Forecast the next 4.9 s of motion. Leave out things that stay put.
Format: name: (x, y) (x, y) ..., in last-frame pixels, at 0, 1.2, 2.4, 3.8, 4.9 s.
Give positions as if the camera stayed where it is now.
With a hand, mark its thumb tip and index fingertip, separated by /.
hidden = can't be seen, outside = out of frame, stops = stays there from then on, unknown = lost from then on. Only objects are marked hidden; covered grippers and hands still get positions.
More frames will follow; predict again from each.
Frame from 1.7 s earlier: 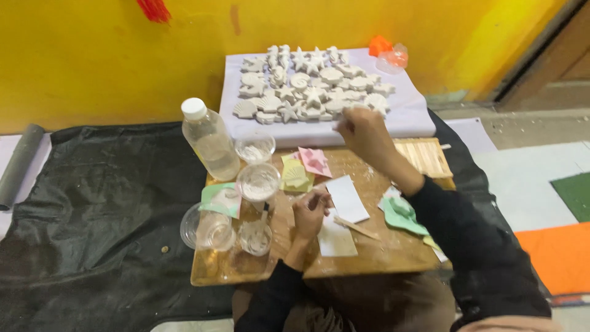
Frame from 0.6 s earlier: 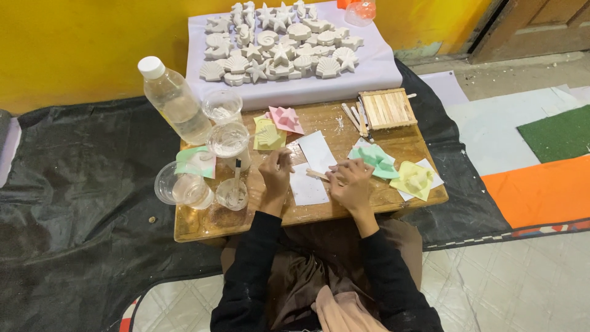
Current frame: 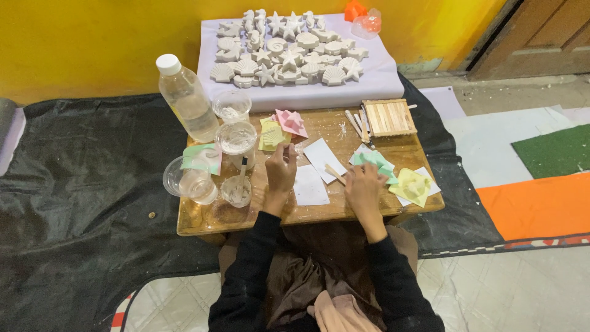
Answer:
white paper card: (324, 159) (339, 147) (358, 182) (323, 170) (324, 178)
white paper card: (310, 186) (307, 156) (357, 187) hidden (320, 187)
wooden popsicle stick: (336, 174) (336, 174) hidden (267, 158) (292, 179)
left hand: (293, 146)/(293, 149) (297, 149)/(298, 144) (302, 176)/(298, 165) (268, 172)/(267, 167) (255, 193)/(227, 186)
right hand: (346, 174)/(350, 172) (349, 147)/(350, 138) (368, 181)/(370, 174) (330, 165)/(332, 156) (331, 179)/(339, 169)

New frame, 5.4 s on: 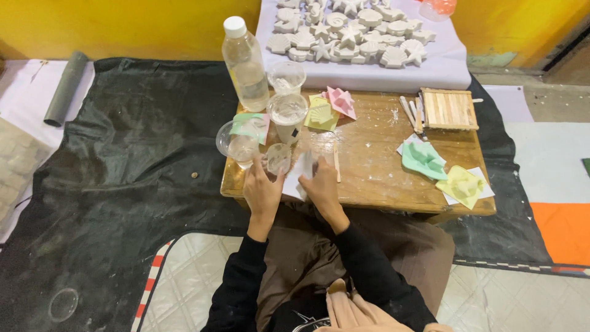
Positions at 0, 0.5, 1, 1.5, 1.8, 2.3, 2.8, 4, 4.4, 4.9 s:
white paper card: (300, 175) (313, 165) (306, 158) (295, 163) (296, 178) (322, 168) (429, 140) (467, 110) (443, 117) (393, 122)
small plaster-smeared plastic cup with spoon: (277, 160) (277, 153) (275, 151) (279, 151) (279, 148) (281, 158) (290, 159) stops
left hand: (282, 170)/(261, 155) (276, 171)/(272, 164) (267, 164)/(265, 165) (275, 164)/(273, 166) (273, 161)/(271, 165) (273, 174)/(271, 174) (317, 179)/(311, 178) (330, 165)/(326, 149) (341, 157)/(335, 148) (370, 138)/(352, 121)
right hand: (302, 175)/(312, 170) (315, 170)/(325, 164) (319, 164)/(318, 167) (281, 177)/(280, 175) (299, 189)/(292, 187) (323, 167)/(316, 169) (426, 142)/(435, 135) (472, 112)/(484, 115) (438, 119)/(444, 121) (423, 126)/(428, 110)

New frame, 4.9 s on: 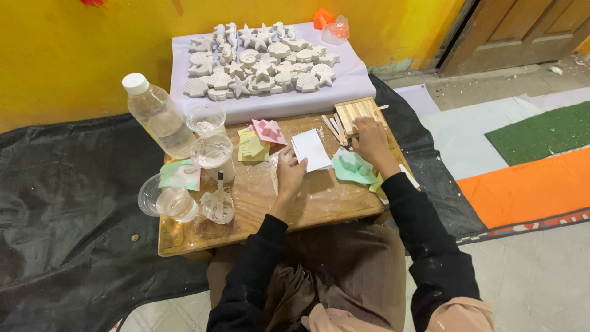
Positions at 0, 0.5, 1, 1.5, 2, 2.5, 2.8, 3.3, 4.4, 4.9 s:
white paper card: (311, 150) (317, 142) (319, 142) (366, 132) (366, 132) hidden hidden hidden hidden hidden
popsicle-stick tray: (359, 115) (360, 116) (356, 107) (324, 132) (347, 113) (370, 120) stops
left hand: (308, 160)/(288, 147) (314, 151)/(303, 136) (316, 151)/(312, 140) (301, 137)/(306, 137) (309, 139)/(297, 128) (300, 136)/(305, 142) (308, 139)/(312, 137) (309, 152)/(320, 137) (299, 146)/(298, 136) (304, 161)/(292, 146)
right hand: (352, 138)/(353, 123) (358, 128)/(357, 124) (354, 128)/(350, 120) (324, 154)/(317, 148) (342, 138)/(334, 132) (372, 143)/(365, 137) (362, 139)/(363, 126) (333, 189)/(332, 180) (346, 135)/(347, 135) (287, 147)/(291, 133)

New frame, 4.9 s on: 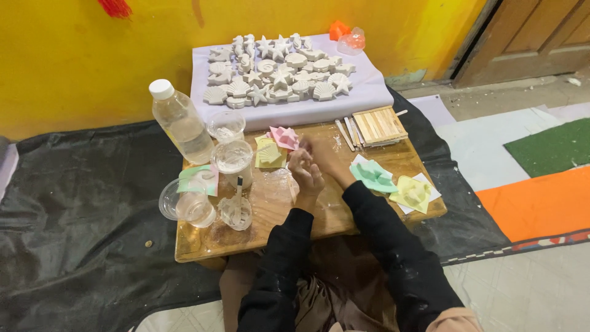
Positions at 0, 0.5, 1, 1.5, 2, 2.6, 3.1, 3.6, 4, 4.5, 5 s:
mint green silicone mold: (372, 176) (372, 176) (372, 176) (372, 176) (372, 180) (370, 181) (369, 185) (336, 198) (329, 194) (323, 185) (331, 180)
white paper card: (360, 163) (360, 163) (360, 163) (360, 163) (360, 163) (360, 167) (360, 167) (325, 183) (324, 206) stops
left hand: (315, 166)/(303, 152) (320, 186)/(304, 158) (314, 153)/(311, 151) (317, 155)/(317, 151) (317, 154)/(318, 151) (326, 154)/(325, 150) (349, 177)/(351, 167) (324, 190)/(317, 179) (315, 177)/(318, 164) (302, 158)/(300, 161) (306, 158)/(304, 164)
right hand: (298, 153)/(302, 140) (292, 157)/(289, 148) (395, 180)/(398, 169) (381, 182)/(374, 169) (373, 182)/(367, 168) (356, 192)/(364, 164) (354, 192)/(360, 165) (326, 202)/(325, 191) (339, 171)/(334, 176) (329, 178)/(330, 171) (340, 175)/(339, 176)

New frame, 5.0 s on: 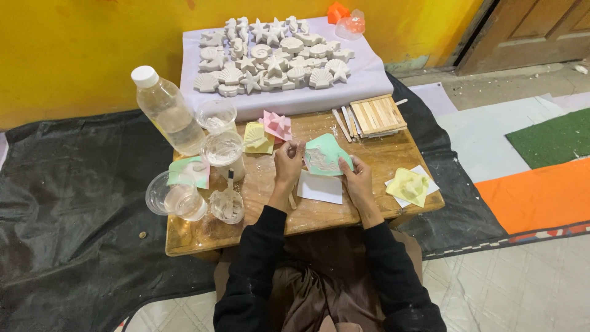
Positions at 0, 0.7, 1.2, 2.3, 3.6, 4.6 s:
white plaster sea-creature cast: (321, 160) (325, 160) (326, 161) (326, 151) (346, 154) (333, 158)
left hand: (303, 141)/(301, 147) (306, 145)/(304, 151) (308, 144)/(307, 151) (309, 141)/(304, 147) (312, 136)/(309, 140) (322, 147)/(315, 145)
right hand: (337, 157)/(336, 158) (342, 155)/(340, 157) (342, 156)/(342, 159) (342, 148)/(348, 143) (345, 150)/(343, 150) (346, 147)/(340, 155)

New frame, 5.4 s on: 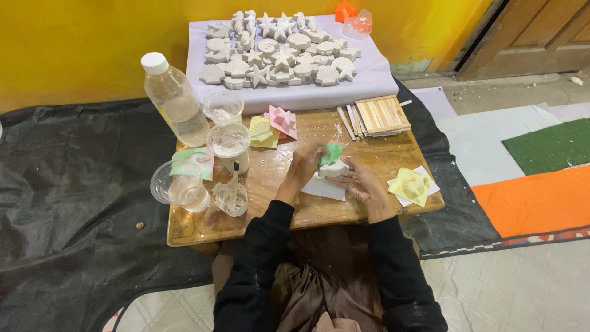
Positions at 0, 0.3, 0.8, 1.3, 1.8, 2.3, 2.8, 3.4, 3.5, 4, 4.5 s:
mint green silicone mold: (331, 153) (332, 144) (333, 143) (331, 147) (328, 146) (327, 146) (323, 138) (326, 145) stops
white plaster sea-creature cast: (334, 169) (336, 162) (343, 159) (338, 163) (334, 164) (336, 165) (335, 163) (345, 161) (343, 159) (313, 141) (297, 145)
left hand: (329, 150)/(328, 149) (327, 144)/(322, 140) (333, 150)/(323, 145) (325, 149)/(316, 149) (323, 148)/(315, 147) (323, 146)/(313, 146) (322, 142)/(318, 136) (331, 154)/(330, 140) (341, 168)/(336, 142) (315, 145)/(312, 128) (284, 145)/(299, 121)
right hand: (344, 156)/(337, 165) (350, 153)/(341, 159) (349, 153)/(343, 152) (346, 158)/(339, 156) (345, 160)/(337, 157) (346, 161)/(338, 157) (346, 164)/(341, 159) (350, 158)/(346, 155) (345, 154)/(342, 155) (356, 134)/(358, 134) (307, 173)/(311, 170)

